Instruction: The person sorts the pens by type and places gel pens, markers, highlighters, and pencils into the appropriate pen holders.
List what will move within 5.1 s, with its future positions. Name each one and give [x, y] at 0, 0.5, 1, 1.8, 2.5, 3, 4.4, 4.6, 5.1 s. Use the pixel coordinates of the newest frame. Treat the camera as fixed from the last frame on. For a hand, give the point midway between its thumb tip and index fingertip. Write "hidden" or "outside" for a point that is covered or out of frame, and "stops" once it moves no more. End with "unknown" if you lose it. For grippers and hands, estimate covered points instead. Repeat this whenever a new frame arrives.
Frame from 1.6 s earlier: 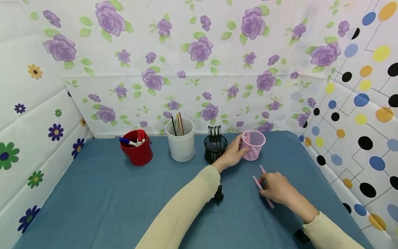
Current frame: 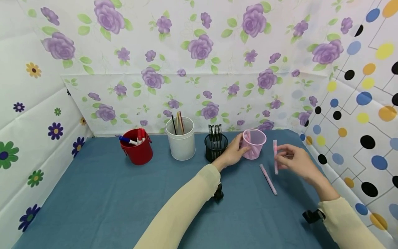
pink highlighter: [275, 157] [279, 143] [275, 130] [266, 124] [263, 127] [258, 135] hidden hidden hidden
right hand: [270, 153] [275, 137] [272, 125] [262, 120] [257, 124] [255, 126] [272, 148] [271, 153] [266, 167]

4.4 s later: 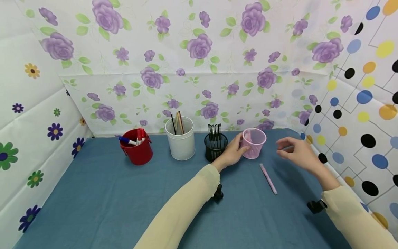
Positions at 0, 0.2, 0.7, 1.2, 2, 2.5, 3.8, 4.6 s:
pink highlighter: [269, 178] [269, 178] [269, 178] [269, 178] [267, 179] [269, 174] [275, 137] [268, 119]
right hand: [272, 147] [271, 153] [266, 167] [263, 173] [260, 175] [263, 170] [271, 132] [264, 117]

